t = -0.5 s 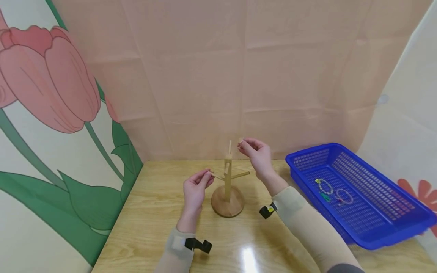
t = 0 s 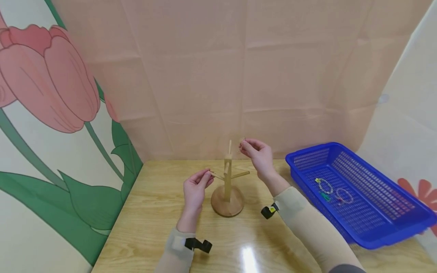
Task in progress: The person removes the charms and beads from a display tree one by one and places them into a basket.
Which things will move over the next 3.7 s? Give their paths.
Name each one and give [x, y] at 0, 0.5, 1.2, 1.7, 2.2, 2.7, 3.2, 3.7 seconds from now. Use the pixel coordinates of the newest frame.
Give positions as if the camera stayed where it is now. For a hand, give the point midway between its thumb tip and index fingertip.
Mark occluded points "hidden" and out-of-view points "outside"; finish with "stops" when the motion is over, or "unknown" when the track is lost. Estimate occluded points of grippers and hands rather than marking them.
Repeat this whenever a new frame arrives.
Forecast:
pale translucent bead bracelet: [241, 146] [244, 145] [258, 148] [273, 150] [297, 156] [315, 165] [328, 169] [335, 178]
right hand: [250, 142] [253, 142] [268, 144] [281, 147] [307, 152] [325, 161] [337, 164] [345, 174]

